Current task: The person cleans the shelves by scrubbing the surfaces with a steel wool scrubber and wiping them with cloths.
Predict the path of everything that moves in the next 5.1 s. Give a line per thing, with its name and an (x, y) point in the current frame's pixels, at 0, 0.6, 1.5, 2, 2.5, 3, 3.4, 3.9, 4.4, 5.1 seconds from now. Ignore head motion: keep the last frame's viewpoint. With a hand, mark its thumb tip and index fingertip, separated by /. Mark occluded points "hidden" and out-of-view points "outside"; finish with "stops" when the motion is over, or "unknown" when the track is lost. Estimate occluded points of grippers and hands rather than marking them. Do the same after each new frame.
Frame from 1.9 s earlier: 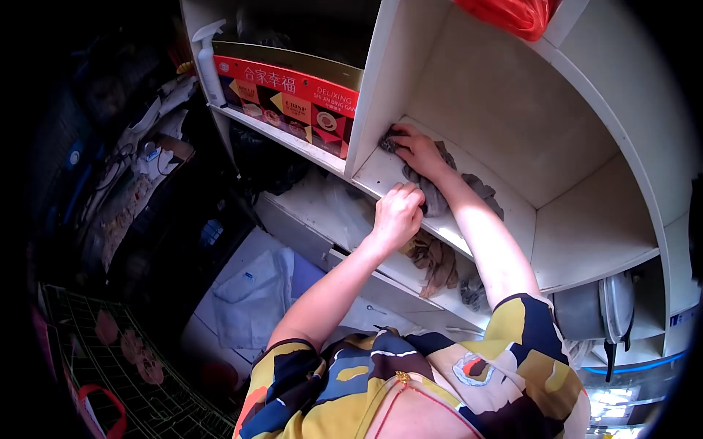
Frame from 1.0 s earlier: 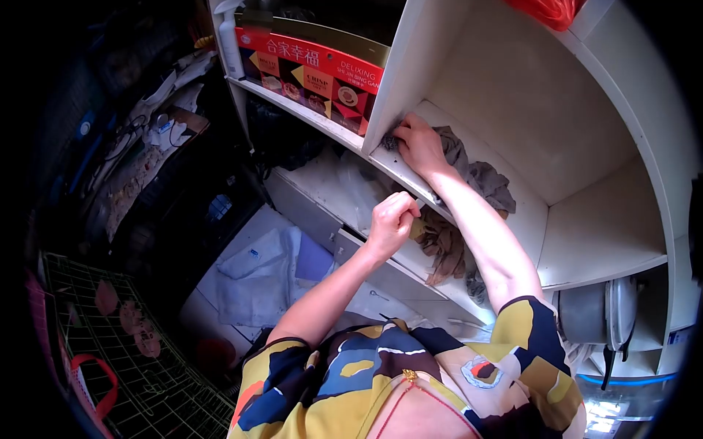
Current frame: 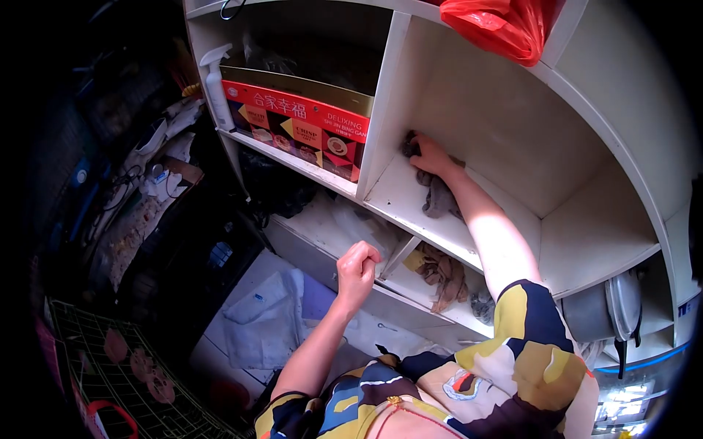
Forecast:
steel wool scrubber: (410, 146) (405, 181) (402, 152) (396, 230) (487, 248) (465, 248) (458, 249) (455, 246) (440, 229) hidden
grey cleaning cloth: (442, 194) (464, 207) (452, 183) (472, 217) (531, 265) (522, 252) stops
left hand: (366, 259)/(372, 260) (401, 252)/(407, 254) (364, 247)/(369, 248) (399, 225)/(409, 226) (412, 232)/(420, 233) (419, 212)/(425, 211) unknown
right hand: (412, 158)/(411, 141) (424, 196)/(411, 184) (402, 163)/(406, 142) (420, 234)/(420, 220) (507, 259)/(506, 244) (475, 254)/(472, 243) (469, 252)/(469, 244) (466, 252)/(465, 244) (455, 233)/(451, 224) (521, 245)/(518, 232)

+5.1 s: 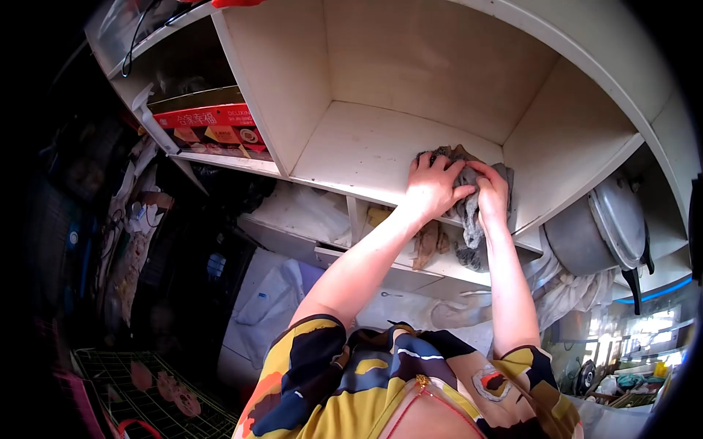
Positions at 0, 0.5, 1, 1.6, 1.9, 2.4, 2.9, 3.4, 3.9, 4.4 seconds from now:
steel wool scrubber: hidden hidden hidden hidden hidden hidden hidden (399, 110) (399, 110) (445, 141)
grey cleaning cloth: (468, 187) (427, 176) (414, 171) (413, 163) (427, 171) (443, 170) (440, 179) (427, 176) (437, 183) (431, 186)
left hand: (467, 188)/(461, 164) (400, 169)/(392, 154) (378, 161)/(366, 150) (367, 148)/(356, 138) (397, 160)/(389, 148) (422, 144)/(429, 127) (398, 144)/(416, 146) (411, 145)/(413, 137) (443, 136)/(437, 130) (439, 141)/(446, 140)
right hand: (476, 177)/(470, 164) (442, 203)/(447, 177) (463, 203)/(471, 178) (468, 202)/(474, 179) (465, 201)/(470, 178) (479, 199)/(482, 184) (519, 228)/(522, 213) (577, 158)/(591, 154) (574, 164)/(590, 157) (571, 165)/(590, 158)

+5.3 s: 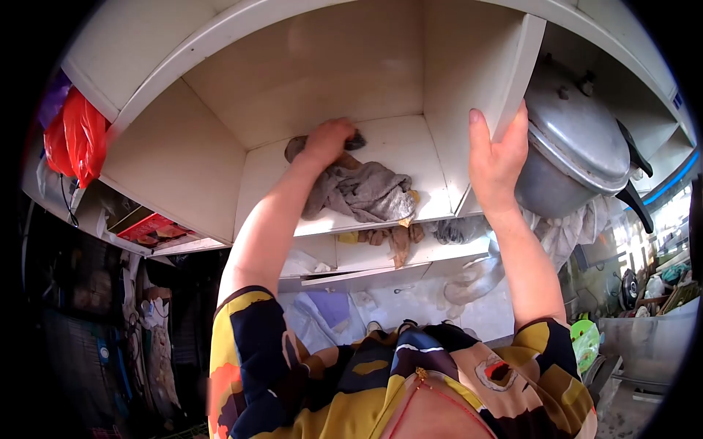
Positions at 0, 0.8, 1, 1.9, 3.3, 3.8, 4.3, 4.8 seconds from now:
steel wool scrubber: (354, 140) (420, 125) (400, 143) (422, 122) (428, 219) (425, 189) (330, 110) (264, 116)
left hand: (341, 140)/(347, 138) (405, 133)/(418, 125) (383, 149)/(401, 138) (414, 125)/(418, 119) (429, 209)/(445, 202) (420, 186)/(438, 178) (343, 123)/(349, 114) (378, 90)/(379, 81)

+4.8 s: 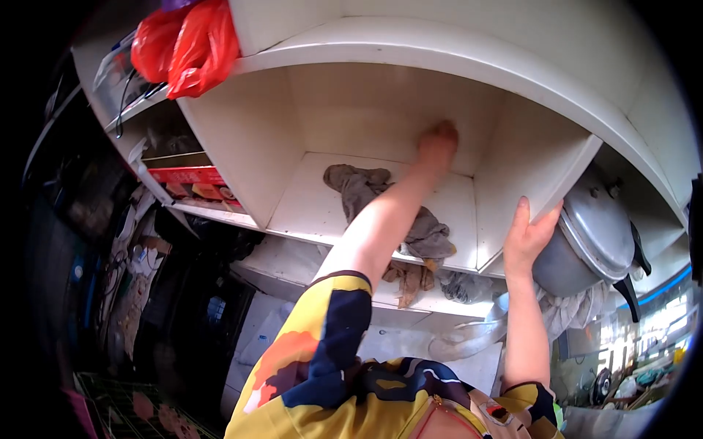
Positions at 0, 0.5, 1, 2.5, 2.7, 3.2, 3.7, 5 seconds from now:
steel wool scrubber: (345, 127) (290, 114) (299, 139) (305, 176) (305, 176) (305, 176) (305, 176) (259, 159)
grey cleaning cloth: (379, 205) (379, 205) (379, 205) (335, 183) (326, 175) (378, 196) (378, 199) (378, 192)
left hand: (445, 145)/(448, 137) (317, 116)/(316, 113) (313, 144)/(313, 142) (327, 191)/(325, 176) (317, 181)/(311, 171) (365, 210)/(356, 195) (325, 217)/(319, 219) (326, 218)/(321, 221)
right hand: (522, 200)/(548, 185) (526, 199)/(549, 184) (526, 202)/(552, 187) (525, 199)/(549, 184) (525, 199)/(548, 184) (469, 230)/(469, 208) (334, 179)/(337, 171) (313, 153)/(311, 153)

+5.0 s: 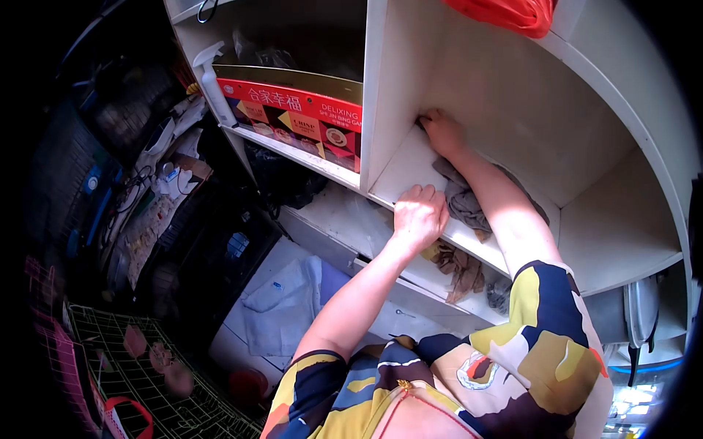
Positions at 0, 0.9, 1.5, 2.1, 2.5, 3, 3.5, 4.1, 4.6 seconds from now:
steel wool scrubber: (423, 121) (409, 156) (429, 170) (374, 237) (349, 239) (392, 234) (549, 213) (563, 234) (577, 253)
grey cleaning cloth: (470, 200) (470, 200) (470, 200) (470, 200) (470, 200) (470, 200) (489, 190) (444, 151) (532, 208)
left hand: (442, 205)/(437, 205) (446, 207)/(440, 206) (446, 211)/(433, 211) (446, 210)/(438, 208) (445, 207)/(439, 206) (440, 205)/(435, 202) (503, 207)/(504, 185) (444, 147)/(441, 126) (540, 217)/(552, 208)
right hand: (428, 124)/(424, 123) (396, 152)/(398, 141) (384, 149)/(387, 138) (366, 177)/(371, 165) (362, 184)/(375, 175) (381, 181)/(388, 169) (543, 210)/(543, 195) (533, 244)/(537, 226) (531, 243)/(537, 233)

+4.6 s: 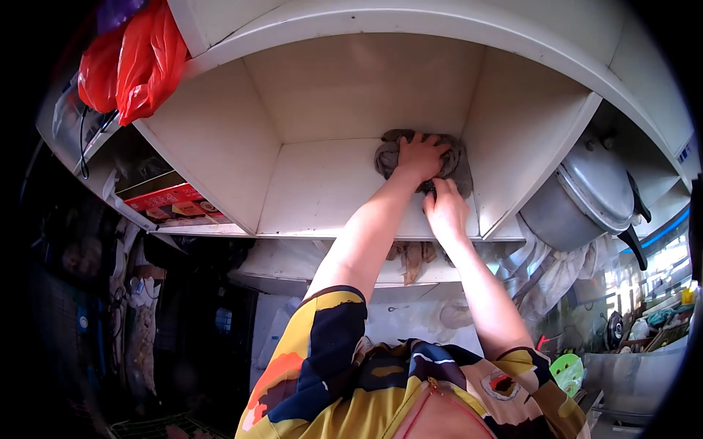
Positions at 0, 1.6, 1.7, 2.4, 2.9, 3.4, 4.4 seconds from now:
steel wool scrubber: (428, 188) (408, 161) (364, 128) (331, 127) (339, 136) (424, 179) (418, 185)
grey cleaning cloth: (424, 158) (354, 168) (332, 175) (326, 178) (324, 178) (300, 139) (298, 95)
left hand: (436, 162)/(447, 145) (358, 173)/(356, 158) (328, 181)/(325, 167) (324, 182)/(321, 169) (322, 182)/(320, 169) (284, 111)/(274, 108) (360, 47)/(343, 28)
right hand: (431, 193)/(433, 180) (404, 163)/(402, 154) (372, 136)/(367, 128) (342, 133)/(337, 129) (349, 140)/(343, 136) (429, 190)/(426, 172) (430, 202)/(422, 183)

